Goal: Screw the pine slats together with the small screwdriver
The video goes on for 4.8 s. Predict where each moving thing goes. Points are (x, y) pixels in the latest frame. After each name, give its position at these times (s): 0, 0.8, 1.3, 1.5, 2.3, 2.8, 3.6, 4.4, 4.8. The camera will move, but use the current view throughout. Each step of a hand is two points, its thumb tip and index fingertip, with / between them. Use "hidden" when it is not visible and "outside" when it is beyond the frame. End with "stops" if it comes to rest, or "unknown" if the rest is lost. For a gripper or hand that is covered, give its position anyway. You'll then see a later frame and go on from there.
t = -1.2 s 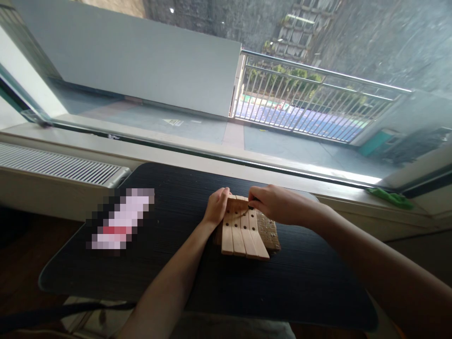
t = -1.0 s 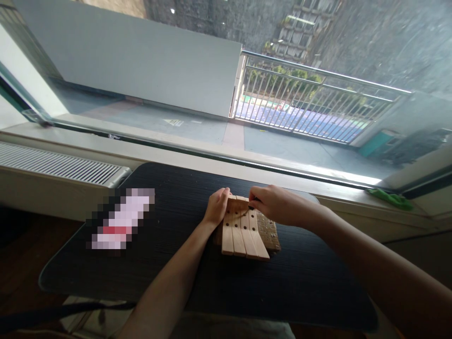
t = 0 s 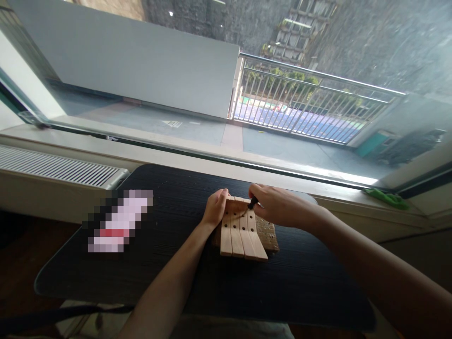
right hand: (257, 205)/(253, 202) (257, 208)/(254, 208) (255, 207)/(252, 205) (255, 206)/(253, 205) (249, 206)/(258, 205) stops

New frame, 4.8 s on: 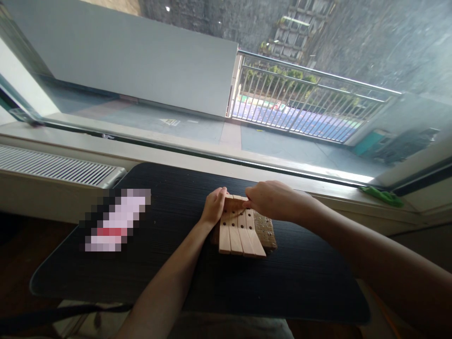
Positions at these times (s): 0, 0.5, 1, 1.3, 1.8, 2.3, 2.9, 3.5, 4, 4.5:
small black-handled screwdriver: (249, 201) (243, 203) (249, 202) (247, 202) (245, 212) (242, 214) (239, 213) (240, 215) (238, 217) (238, 217)
right hand: (247, 204)/(253, 204) (242, 205)/(247, 208) (249, 199)/(250, 202) (247, 199)/(248, 203) (244, 206)/(246, 211) (243, 209)/(245, 213) (240, 210)/(235, 215) (250, 209)/(237, 213) (251, 215)/(251, 225) (241, 220)/(256, 222)

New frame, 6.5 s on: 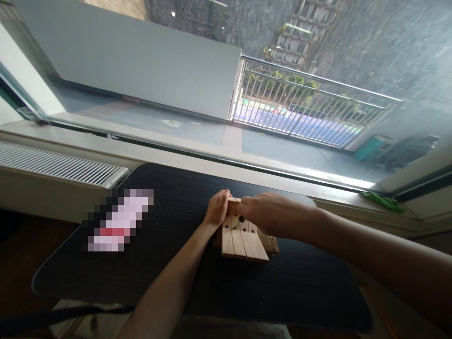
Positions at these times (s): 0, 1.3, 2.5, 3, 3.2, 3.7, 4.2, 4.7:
pine slat assembly: (242, 231) (243, 233) (243, 244) stops
small black-handled screwdriver: (242, 218) (243, 223) (244, 230) (250, 218) (249, 216) (250, 216) (249, 219) (250, 224)
right hand: (253, 213)/(241, 215) (252, 222)/(246, 224) (246, 233)/(241, 229) (256, 221)/(251, 220) (256, 218)/(250, 218) (256, 218)/(251, 218) (257, 223)/(252, 223) (256, 228)/(254, 230)

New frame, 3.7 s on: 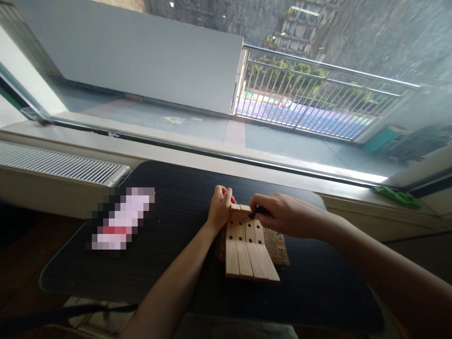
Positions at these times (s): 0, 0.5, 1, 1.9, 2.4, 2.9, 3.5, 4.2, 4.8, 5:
small black-handled screwdriver: (253, 215) (253, 218) (253, 223) (251, 223) (246, 213) (247, 214) (248, 212) (249, 211) (248, 207) (246, 207)
left hand: (229, 188)/(228, 194) (229, 188)/(231, 200) stops
right hand: (260, 217)/(254, 216) (260, 222)/(256, 222) (259, 227)/(258, 230) (255, 226)/(250, 228) (253, 213)/(250, 218) (251, 212)/(251, 216) (250, 212)/(255, 214) (245, 215)/(261, 219) (237, 207)/(255, 210) (238, 209)/(253, 208)

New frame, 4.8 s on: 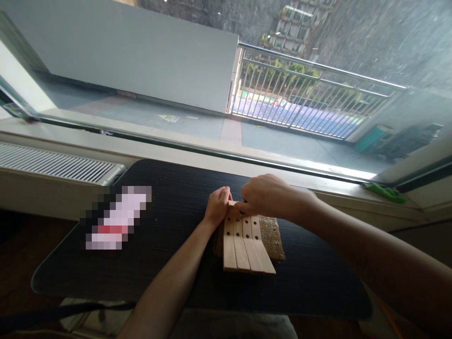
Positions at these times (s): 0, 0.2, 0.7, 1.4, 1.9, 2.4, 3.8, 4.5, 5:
right hand: (234, 204)/(252, 206) (235, 205)/(250, 204) (255, 206)/(254, 211) (252, 210)/(255, 212) (246, 210)/(253, 211) (243, 208)/(256, 210) (252, 209)/(246, 209) (246, 210)/(244, 207) (243, 209)/(245, 205)

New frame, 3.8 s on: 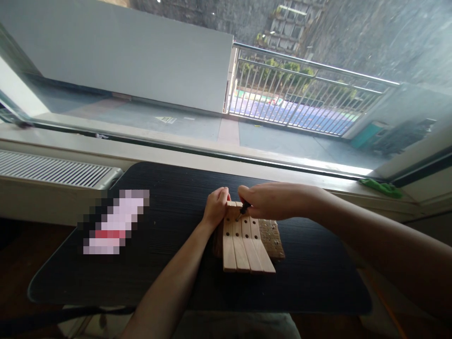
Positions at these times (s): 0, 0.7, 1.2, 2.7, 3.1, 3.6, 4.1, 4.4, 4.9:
left hand: (226, 188)/(228, 202) (226, 188)/(228, 201) (226, 188)/(226, 201) (225, 188)/(227, 200) (225, 186)/(231, 188) (225, 187)/(231, 193) (226, 188)/(231, 197) stops
right hand: (251, 210)/(245, 210) (245, 210)/(243, 207) (242, 210)/(244, 206) (237, 207)/(244, 213) (245, 208)/(243, 205) (245, 212)/(241, 218) (239, 211)/(241, 213) (238, 210)/(241, 211) (240, 208)/(241, 206)

